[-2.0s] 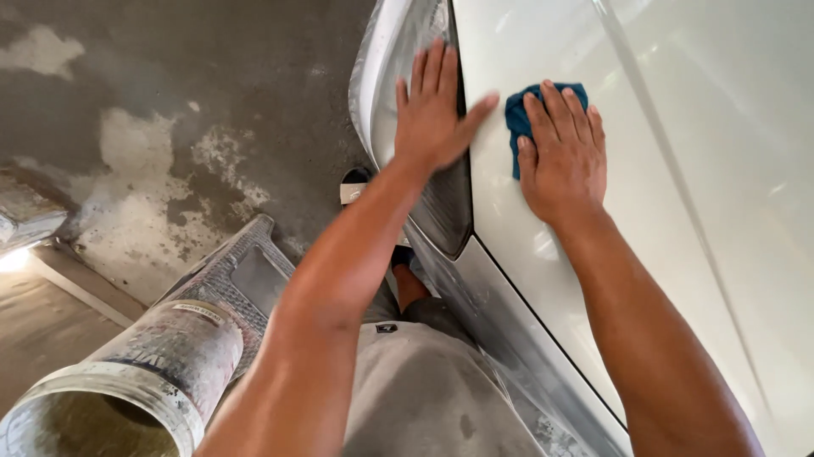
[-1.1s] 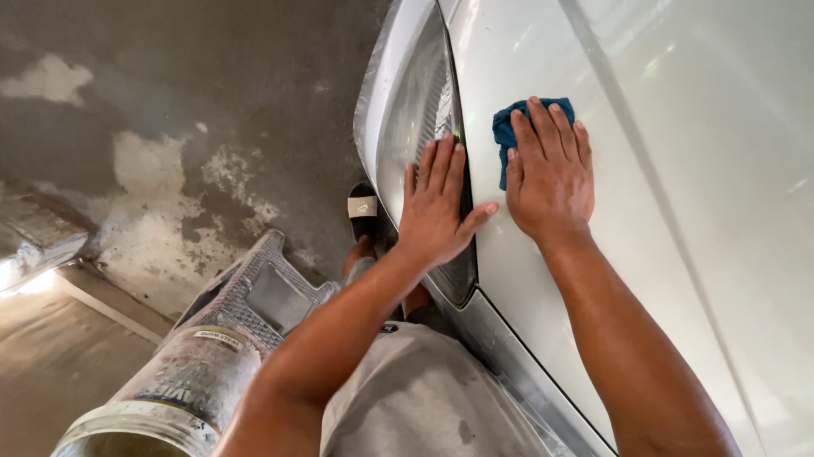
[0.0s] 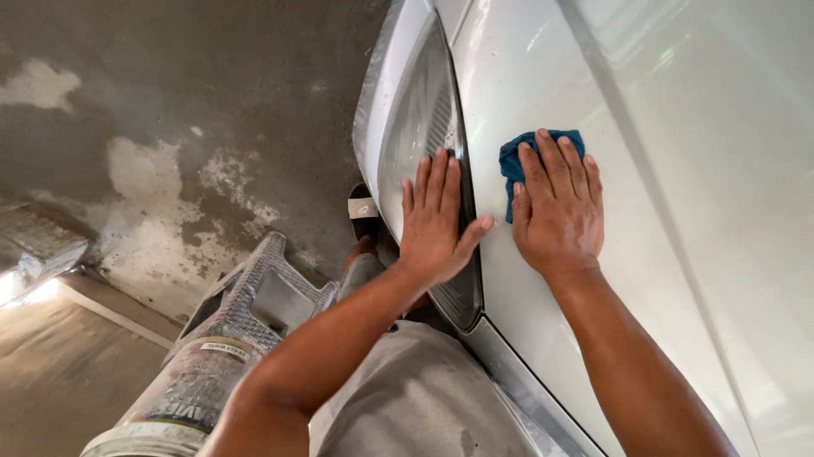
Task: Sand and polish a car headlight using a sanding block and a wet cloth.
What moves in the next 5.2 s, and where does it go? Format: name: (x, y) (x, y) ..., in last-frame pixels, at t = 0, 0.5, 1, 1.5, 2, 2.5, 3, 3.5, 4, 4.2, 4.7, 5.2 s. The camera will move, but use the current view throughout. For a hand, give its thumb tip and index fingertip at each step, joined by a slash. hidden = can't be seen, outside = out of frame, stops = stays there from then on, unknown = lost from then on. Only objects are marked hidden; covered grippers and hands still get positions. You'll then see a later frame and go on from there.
dark blue cloth: (534, 157) (537, 157) (531, 160) (541, 159) (524, 158) (522, 166) (532, 159) (537, 159) (538, 159) (540, 159) (537, 157) (424, 77)
left hand: (490, 213)/(451, 153) (487, 246)/(448, 179) (470, 169)/(430, 117) (496, 196)/(450, 142) (505, 247)/(467, 185) (480, 227)/(436, 176) (462, 213)/(421, 172) (482, 216)/(440, 164) (488, 206)/(448, 150) (488, 194)/(448, 133) (456, 93)/(436, 58) (372, 192)/(378, 170)
right hand: (521, 186)/(526, 147) (521, 184)/(526, 146) (520, 185)/(525, 145) (526, 180)/(531, 140) (525, 179)/(529, 139) (525, 185)/(527, 143) (523, 182)/(528, 143) (523, 183)/(530, 143) (522, 184)/(529, 143) (525, 186)/(531, 144) (520, 190)/(528, 153) (427, 99)/(428, 55)

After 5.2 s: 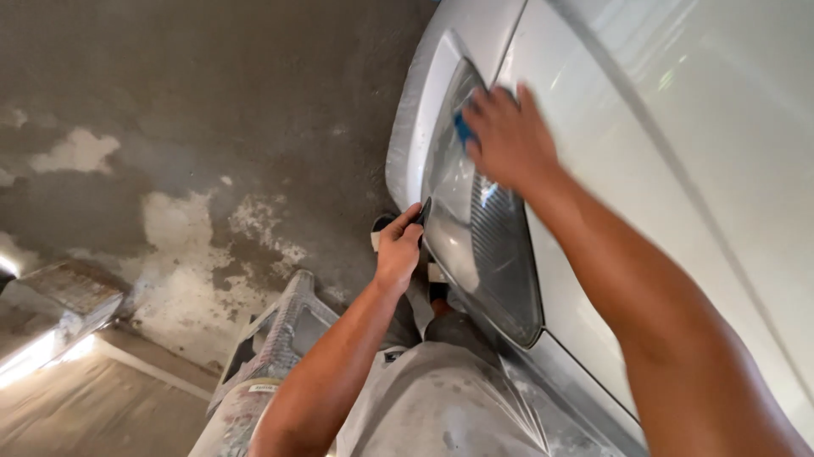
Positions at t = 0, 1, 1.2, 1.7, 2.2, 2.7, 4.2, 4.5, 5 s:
dark blue cloth: (468, 126) (497, 289) (519, 321) (601, 285) (599, 282) stops
dark gray sanding block: (422, 215) (405, 225) (476, 198) hidden hidden hidden hidden (518, 308) hidden
left hand: (418, 230)/(420, 209) (400, 233)/(405, 214) (476, 211)/(472, 179) (535, 266)/(502, 219) (559, 312)/(521, 259) (559, 328)/(522, 273) (546, 279)/(500, 233) (567, 361)/(526, 309) (555, 306)/(513, 255)
right hand: (472, 145)/(470, 107) (503, 326)/(482, 291) (536, 359)/(505, 327) (595, 306)/(591, 281) (590, 307)/(588, 278) stops

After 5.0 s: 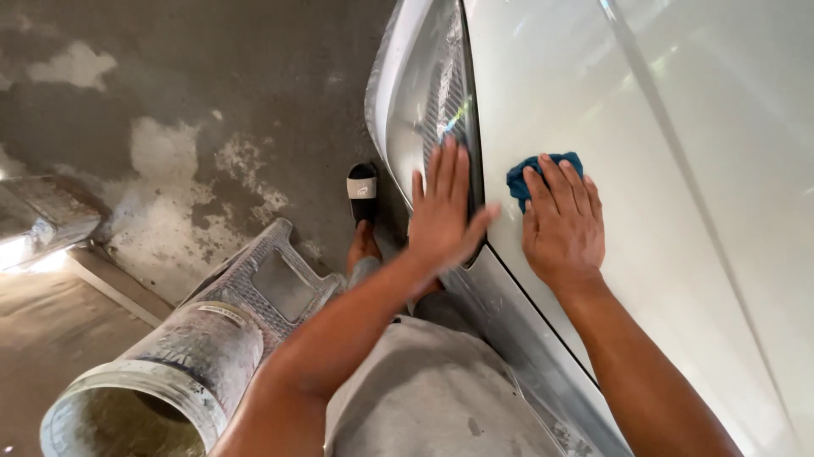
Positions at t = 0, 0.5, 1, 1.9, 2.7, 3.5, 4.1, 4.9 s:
dark blue cloth: (541, 175) (540, 174) (536, 172) (398, 116) (426, 171) (434, 19) (455, 200) (415, 78)
dark gray sanding block: hidden hidden hidden (312, 128) (320, 86) outside outside hidden
left hand: (494, 208)/(458, 150) (469, 40)/(447, 6) (466, 35)/outside (300, 124)/(316, 107) (310, 88)/(325, 61) outside outside (397, 86)/(426, 82)
right hand: (530, 205)/(529, 172) (531, 201)/(530, 168) (525, 197)/(525, 165) (391, 156)/(388, 145) (432, 200)/(411, 178) (423, 51)/(425, 22) (444, 213)/(465, 196) (416, 88)/(449, 67)

